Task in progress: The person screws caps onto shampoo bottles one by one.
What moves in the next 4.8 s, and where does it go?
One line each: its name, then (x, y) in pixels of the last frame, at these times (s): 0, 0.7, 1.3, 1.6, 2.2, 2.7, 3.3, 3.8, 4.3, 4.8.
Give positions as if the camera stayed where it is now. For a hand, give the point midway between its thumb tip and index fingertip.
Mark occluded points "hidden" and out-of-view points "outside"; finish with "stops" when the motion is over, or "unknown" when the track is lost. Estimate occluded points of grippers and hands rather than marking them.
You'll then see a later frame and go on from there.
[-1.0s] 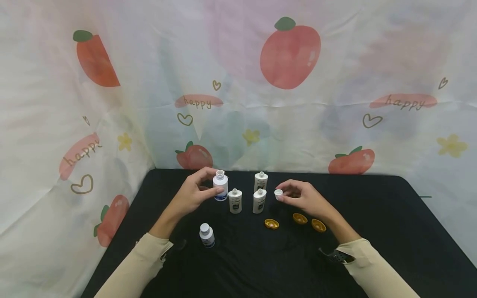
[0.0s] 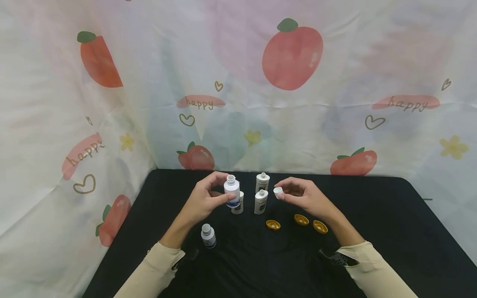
white bottle with blue label: (232, 192) (239, 199) (247, 204) (250, 206) (256, 211) stops
small white screw cap: (279, 192) (279, 190) (276, 189) (274, 187) (269, 190) (264, 193) stops
left hand: (242, 187) (250, 193) (257, 199) (261, 201) (266, 205) stops
right hand: (286, 192) (287, 190) (284, 188) (282, 187) (277, 190) (273, 193) (271, 196) (271, 199) (270, 196) (269, 194)

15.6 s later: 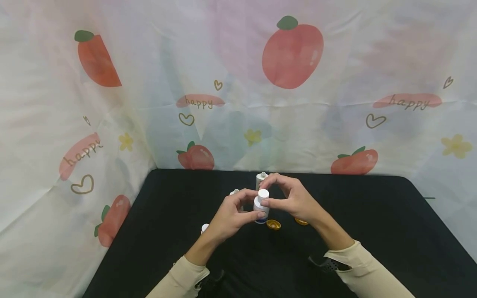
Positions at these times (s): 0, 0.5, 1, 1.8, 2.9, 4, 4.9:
white bottle with blue label: (262, 209) (262, 210) (262, 208) (261, 207) (254, 210) (241, 219) (234, 223)
small white screw cap: (263, 195) (265, 195) (264, 194) (262, 193) (256, 196) (241, 207) (233, 211)
left hand: (272, 205) (273, 205) (272, 203) (272, 203) (265, 204) (253, 215) (244, 219)
right hand: (271, 197) (272, 197) (271, 197) (271, 196) (266, 196) (250, 207) (242, 211)

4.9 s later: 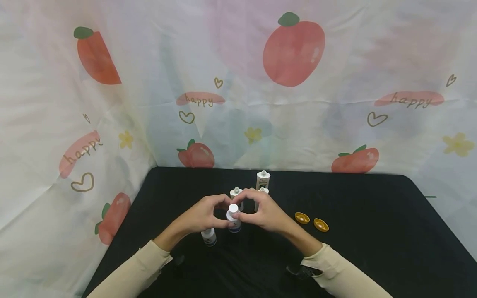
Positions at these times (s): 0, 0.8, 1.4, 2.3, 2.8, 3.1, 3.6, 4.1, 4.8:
white bottle with blue label: (234, 221) (230, 226) (227, 229) (227, 233) stops
small white screw cap: (233, 209) (230, 215) (226, 219) (226, 224) stops
left hand: (244, 218) (240, 222) (236, 226) (237, 228) (237, 229) (237, 229) (237, 229) (238, 225) (234, 207)
right hand: (242, 210) (239, 216) (235, 219) (234, 223) (235, 224) (235, 224) (235, 225) (241, 224) (262, 217)

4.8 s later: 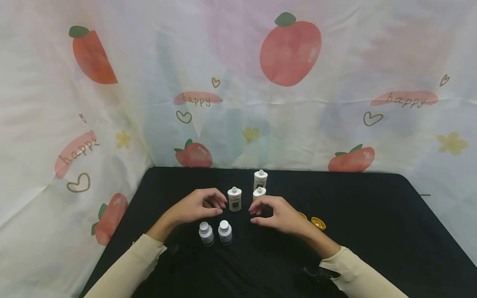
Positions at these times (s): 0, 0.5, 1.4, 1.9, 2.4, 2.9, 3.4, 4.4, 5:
cream oval shampoo bottle: (235, 199) (235, 199) (235, 199) (235, 199) (235, 199) (235, 199) (236, 199) (234, 199) (228, 190)
gold oval cap: (272, 221) (272, 221) (272, 221) (272, 221) (272, 221) (271, 222) (271, 221) (272, 219) (275, 212)
left hand: (232, 206) (230, 200) (235, 194) (239, 193) (242, 195) (243, 196) (244, 196) (244, 195) (236, 186)
right hand: (259, 216) (274, 211) (286, 213) (286, 215) (283, 217) (279, 217) (278, 219) (279, 220) (280, 212)

